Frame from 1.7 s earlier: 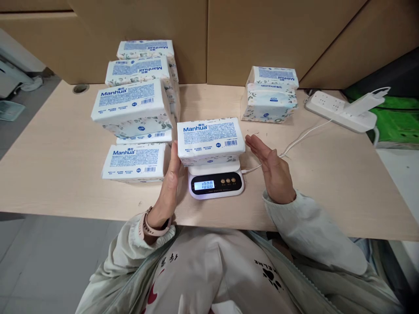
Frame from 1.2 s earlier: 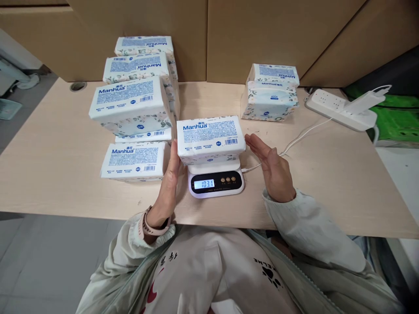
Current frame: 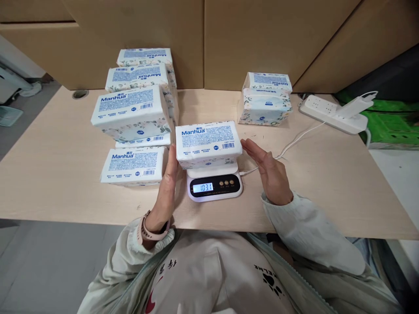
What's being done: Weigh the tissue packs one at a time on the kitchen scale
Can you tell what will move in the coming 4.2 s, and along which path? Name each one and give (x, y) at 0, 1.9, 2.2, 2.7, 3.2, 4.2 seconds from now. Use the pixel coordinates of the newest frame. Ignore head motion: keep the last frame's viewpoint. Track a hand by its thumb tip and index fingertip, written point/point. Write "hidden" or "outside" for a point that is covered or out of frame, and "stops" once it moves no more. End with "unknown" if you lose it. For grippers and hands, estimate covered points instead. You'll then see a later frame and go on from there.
Manhua tissue pack: (134, 166) (134, 166) (134, 166) (203, 144) (284, 86) (284, 86)
right hand: (267, 151)/(246, 140) (254, 99)/(241, 101) (153, 182)/(153, 176) (239, 169)/(232, 136) (257, 148)/(246, 135) (250, 150)/(238, 136)

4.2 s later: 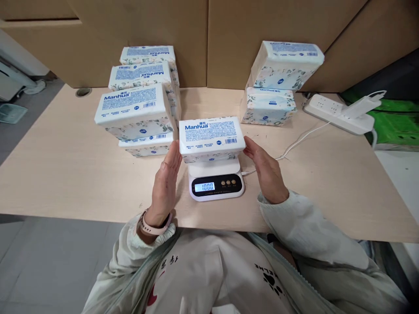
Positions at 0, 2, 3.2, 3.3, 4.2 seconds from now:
Manhua tissue pack: (135, 111) (199, 123) (214, 141) stops
left hand: (166, 159)/(184, 138) (150, 160)/(168, 123) (160, 161)/(174, 142) stops
right hand: (253, 149)/(241, 135) (255, 125)/(217, 110) (279, 143)/(254, 139) stops

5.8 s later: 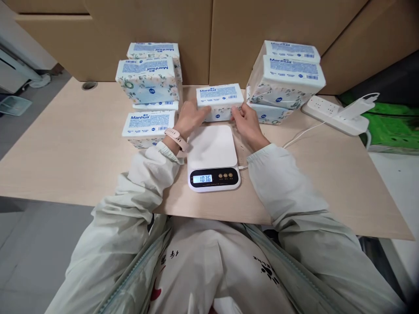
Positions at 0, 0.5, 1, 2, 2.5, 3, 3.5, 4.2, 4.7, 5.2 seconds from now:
Manhua tissue pack: (220, 101) (217, 90) stops
Manhua tissue pack: (149, 128) (149, 128) (167, 123) (211, 134) (211, 134) (211, 134) (214, 132) (219, 70) (221, 66) (221, 66)
left hand: (208, 109)/(206, 102) (105, 107)/(114, 107) (116, 143)/(156, 131) (150, 144)/(174, 133) (150, 145)/(175, 136) (153, 145)/(178, 139) (185, 139)/(190, 128) (199, 71)/(206, 67) (156, 73)/(162, 66) (114, 100)/(139, 84)
right hand: (230, 102)/(229, 110) (196, 111)/(191, 120) (215, 130)/(201, 112) (266, 138)/(253, 137) (264, 139)/(252, 138) (262, 139)/(250, 139) (233, 144)/(231, 131) unknown

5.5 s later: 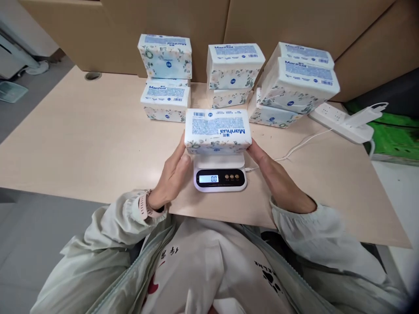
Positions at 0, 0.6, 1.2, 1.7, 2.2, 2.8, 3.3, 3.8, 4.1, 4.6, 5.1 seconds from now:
Manhua tissue pack: (217, 132) (221, 135) (221, 135) (221, 135) (225, 101) (226, 106) (228, 102) stops
Manhua tissue pack: (166, 102) (166, 102) (166, 102) (166, 102) (166, 102) (166, 102) (166, 102) (184, 99) (223, 140) (227, 139) (227, 139)
left hand: (188, 157)/(198, 130) (167, 150)/(179, 133) (166, 148)/(181, 137) (173, 135)/(193, 135) (203, 97)/(208, 99) (207, 102)/(211, 111) (116, 86)/(138, 92) (125, 100)/(156, 102) (176, 139)/(195, 133) (172, 136)/(188, 133) (172, 137)/(190, 137)
right hand: (259, 155)/(246, 132) (286, 148)/(264, 145) (285, 148)/(261, 148) (274, 146)/(255, 139) (249, 109)/(242, 97) (241, 112)/(238, 108) unknown

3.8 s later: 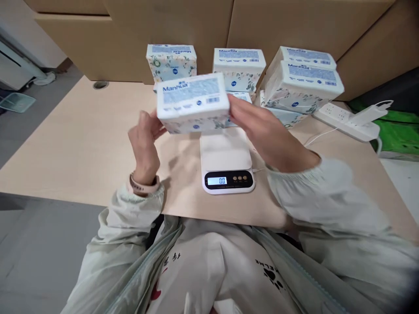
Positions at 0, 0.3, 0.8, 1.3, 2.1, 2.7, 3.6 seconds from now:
Manhua tissue pack: (192, 103) (232, 142) stops
left hand: (138, 106)/(165, 107) (188, 142)/(204, 135) (182, 139)/(196, 136) (183, 140)/(199, 139) stops
right hand: (223, 106)/(214, 95) (270, 152)/(261, 133) (283, 145)/(273, 143) (278, 148)/(269, 146) stops

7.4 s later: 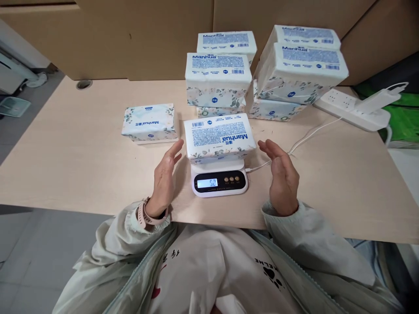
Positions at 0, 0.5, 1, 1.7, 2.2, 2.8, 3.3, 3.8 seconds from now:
Manhua tissue pack: (219, 138) (219, 138) (219, 138) (219, 138) (218, 140) (140, 169) (130, 171) (130, 171)
Manhua tissue pack: (150, 122) (150, 122) (150, 122) (150, 122) (150, 122) (150, 122) (148, 124) (221, 125)
left hand: (167, 155)/(182, 138) (168, 155)/(183, 141) (167, 155)/(183, 142) (172, 158)/(185, 142) (181, 162)/(189, 143) (115, 186)/(127, 176) (101, 105)/(125, 123) unknown
right hand: (273, 160)/(268, 140) (274, 159)/(264, 142) (275, 159)/(263, 143) (267, 153)/(260, 136) (247, 157)/(245, 135) (164, 205)/(162, 163) unknown

